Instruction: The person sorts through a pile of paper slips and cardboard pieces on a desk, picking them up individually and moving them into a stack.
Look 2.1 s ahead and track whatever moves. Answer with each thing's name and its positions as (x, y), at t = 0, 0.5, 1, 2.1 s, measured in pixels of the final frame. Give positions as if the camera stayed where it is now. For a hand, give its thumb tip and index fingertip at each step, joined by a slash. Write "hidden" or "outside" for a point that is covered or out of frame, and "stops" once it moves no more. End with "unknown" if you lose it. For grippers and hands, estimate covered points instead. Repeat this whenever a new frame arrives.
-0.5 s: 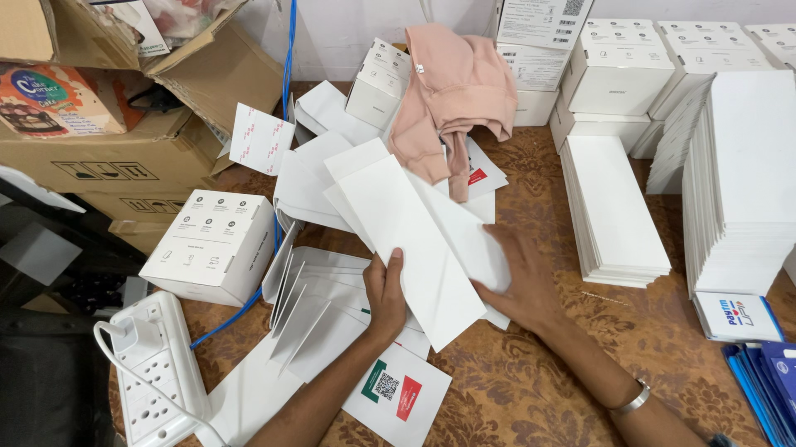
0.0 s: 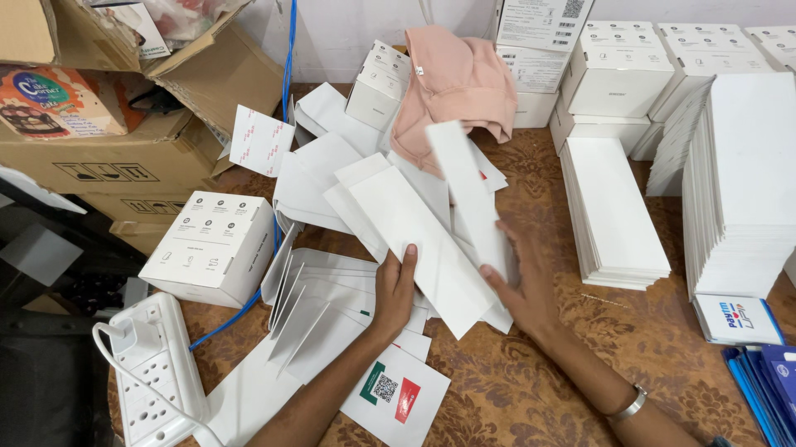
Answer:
long white envelope: (471, 202) (426, 252) (416, 260) (427, 267)
long white envelope: (429, 199) (429, 199) (456, 242) (485, 205)
left hand: (412, 249)/(423, 252) (401, 248)/(413, 273) (381, 249)/(403, 256) (397, 247)/(413, 266)
right hand: (478, 267)/(496, 224) (485, 260)/(470, 240) (460, 306)/(466, 239) (482, 266)/(520, 218)

